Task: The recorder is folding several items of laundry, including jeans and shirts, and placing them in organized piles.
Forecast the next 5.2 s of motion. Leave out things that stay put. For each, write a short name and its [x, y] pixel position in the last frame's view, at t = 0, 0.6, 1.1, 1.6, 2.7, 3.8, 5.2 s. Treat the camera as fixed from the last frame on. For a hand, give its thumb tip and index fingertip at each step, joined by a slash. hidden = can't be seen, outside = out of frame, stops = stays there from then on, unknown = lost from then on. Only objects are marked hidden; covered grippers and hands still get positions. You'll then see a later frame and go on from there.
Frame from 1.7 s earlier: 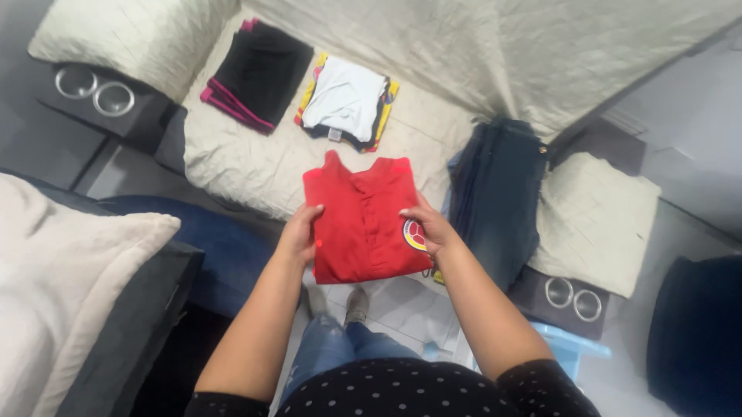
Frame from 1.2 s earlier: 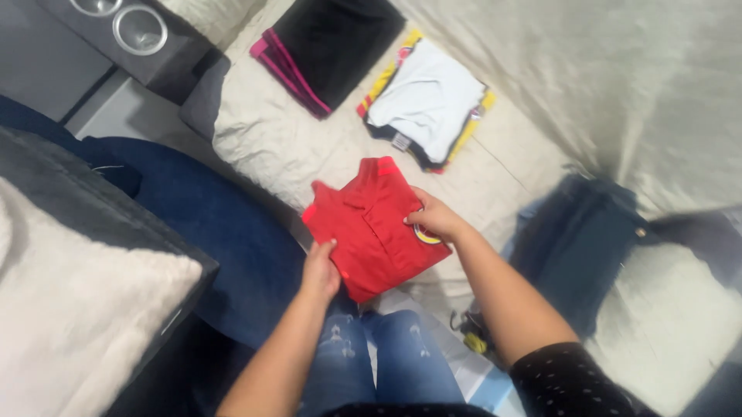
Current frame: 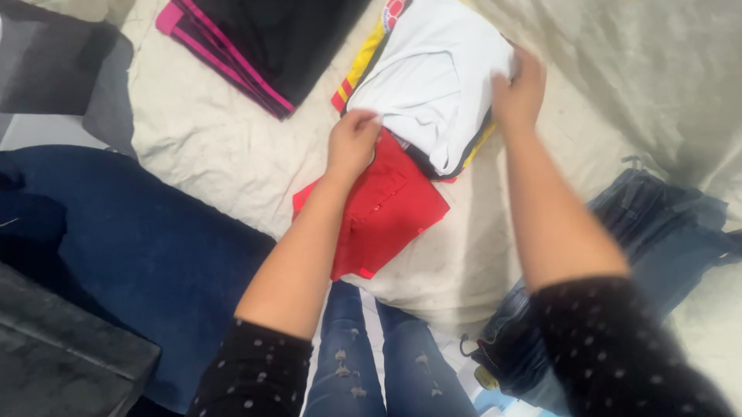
red jersey with crest: [380, 208] [380, 208] [380, 208] [380, 208] [393, 279] [433, 145] hidden
folded white top: [436, 79] [419, 104] [428, 104] [415, 172] [389, 218] [431, 85] hidden
left hand: [376, 119]/[376, 117] [414, 80]/[381, 11] [376, 80]/[369, 75] [361, 148]/[360, 132] [353, 193]/[353, 175] [347, 106]/[326, 90] outside
right hand: [496, 74]/[516, 51] [461, 127]/[478, 120] [453, 126]/[451, 118] [434, 208]/[445, 182] [407, 239]/[415, 216] [425, 157]/[458, 138] unknown

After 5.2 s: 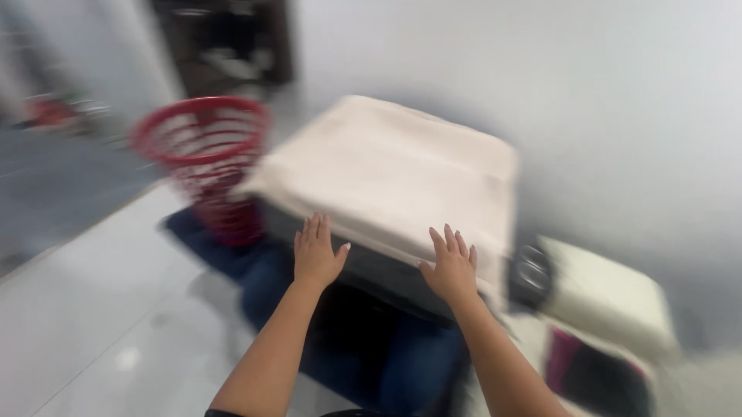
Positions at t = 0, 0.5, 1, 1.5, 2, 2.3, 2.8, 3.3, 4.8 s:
blue jersey with orange trim: hidden hidden hidden [238, 187] [238, 187] [238, 187] [276, 208] [237, 178] [166, 117]
left hand: [346, 246]/[324, 215] [147, 278]/[101, 257] [133, 218]/[102, 199] [152, 168]/[146, 153] [198, 156]/[198, 152] [216, 169]/[219, 164] [237, 188]/[242, 190] [236, 190]/[236, 185] [184, 93]/[203, 100]
right hand: [420, 265]/[432, 231] [223, 253]/[221, 218] [192, 201]/[191, 174] [204, 173]/[212, 154] [225, 170]/[230, 155] [254, 183]/[260, 176] [276, 222]/[283, 217] [252, 187]/[253, 187] [187, 146]/[211, 119]

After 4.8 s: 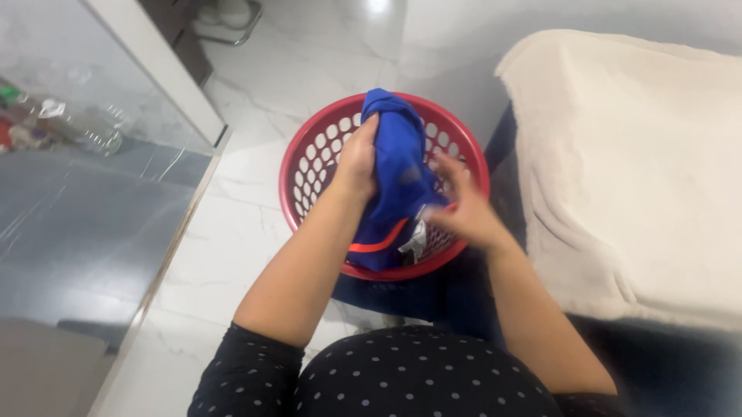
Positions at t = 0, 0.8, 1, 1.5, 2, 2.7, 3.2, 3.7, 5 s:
blue jersey with orange trim: [392, 180] outside outside outside outside outside outside outside outside
left hand: [376, 113]/[402, 116] [603, 301]/[604, 244] outside outside outside outside outside [649, 74]/[627, 87] [624, 241]/[620, 221]
right hand: [424, 217]/[439, 155] outside outside outside outside outside outside outside outside

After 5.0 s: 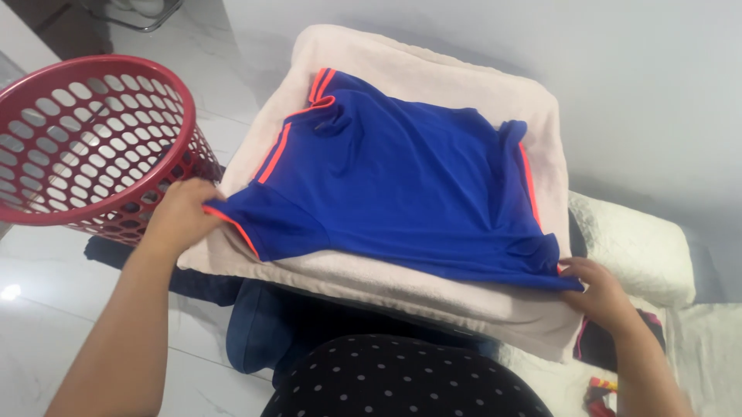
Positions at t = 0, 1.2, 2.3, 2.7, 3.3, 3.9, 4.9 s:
blue jersey with orange trim: [400, 185] [409, 174] [417, 211] [417, 209] [409, 211] [412, 203] [422, 191]
left hand: [220, 218]/[220, 200] [264, 167]/[257, 164] [315, 105]/[316, 103] [336, 90]/[326, 116] [341, 118]/[316, 124] [335, 67]/[324, 48] [323, 210]/[327, 196]
right hand: [567, 293]/[562, 273] [540, 255]/[554, 243] [551, 183]/[553, 182] [546, 180]/[577, 178] [541, 185]/[548, 183] [541, 183]/[548, 178] [551, 265]/[550, 248]

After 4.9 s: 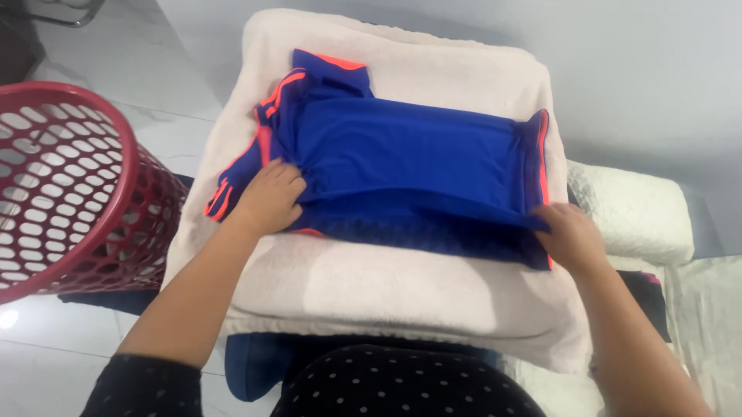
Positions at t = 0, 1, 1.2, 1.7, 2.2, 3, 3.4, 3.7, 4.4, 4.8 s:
blue jersey with orange trim: [397, 174] [397, 216] [406, 213] [409, 209] [390, 180] [390, 180] [370, 181] [375, 170] stops
left hand: [295, 206]/[297, 191] [294, 99]/[277, 100] [315, 52]/[295, 56] [282, 48]/[287, 46] [372, 150]/[352, 110] [276, 285]/[270, 247] [197, 293]/[204, 269] [204, 114]/[207, 110] [209, 168]/[207, 169] [226, 190]/[206, 195]
right hand: [537, 234]/[534, 217] [525, 140]/[547, 136] [534, 114]/[539, 119] [562, 113]/[566, 111] [443, 169]/[462, 134] [482, 291]/[484, 260] [515, 303]/[507, 281] [534, 232]/[525, 228] [524, 221]/[563, 196] [506, 236]/[534, 202]

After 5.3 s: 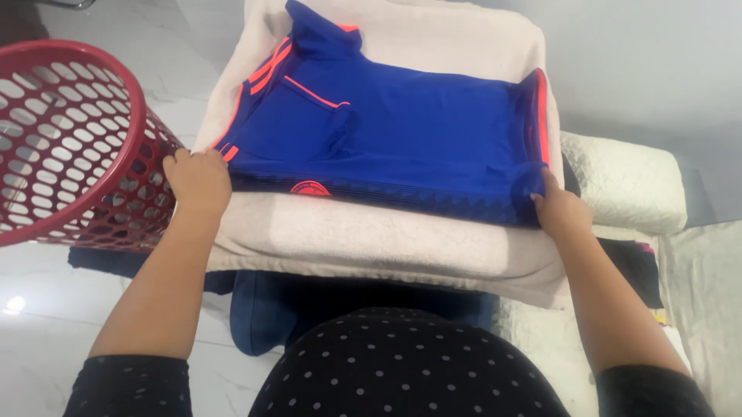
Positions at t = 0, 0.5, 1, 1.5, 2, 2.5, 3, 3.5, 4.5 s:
blue jersey with orange trim: [388, 139] [388, 151] [388, 151] [397, 176] [367, 162] [373, 162] [385, 156] [383, 176] [392, 174]
left hand: [217, 162]/[210, 169] [325, 175]/[295, 146] [262, 175]/[236, 146] [269, 173]/[305, 174] [216, 143]/[229, 138] [229, 189]/[240, 158] [284, 178]/[252, 146] [295, 63]/[286, 61] [260, 119]/[263, 103]
right hand: [536, 193]/[549, 164] [421, 191]/[444, 164] [512, 188]/[538, 168] [340, 142]/[342, 141] [309, 202]/[293, 195] [317, 214]/[303, 202] [323, 197]/[330, 164] [501, 119]/[507, 111] [531, 164]/[544, 162]

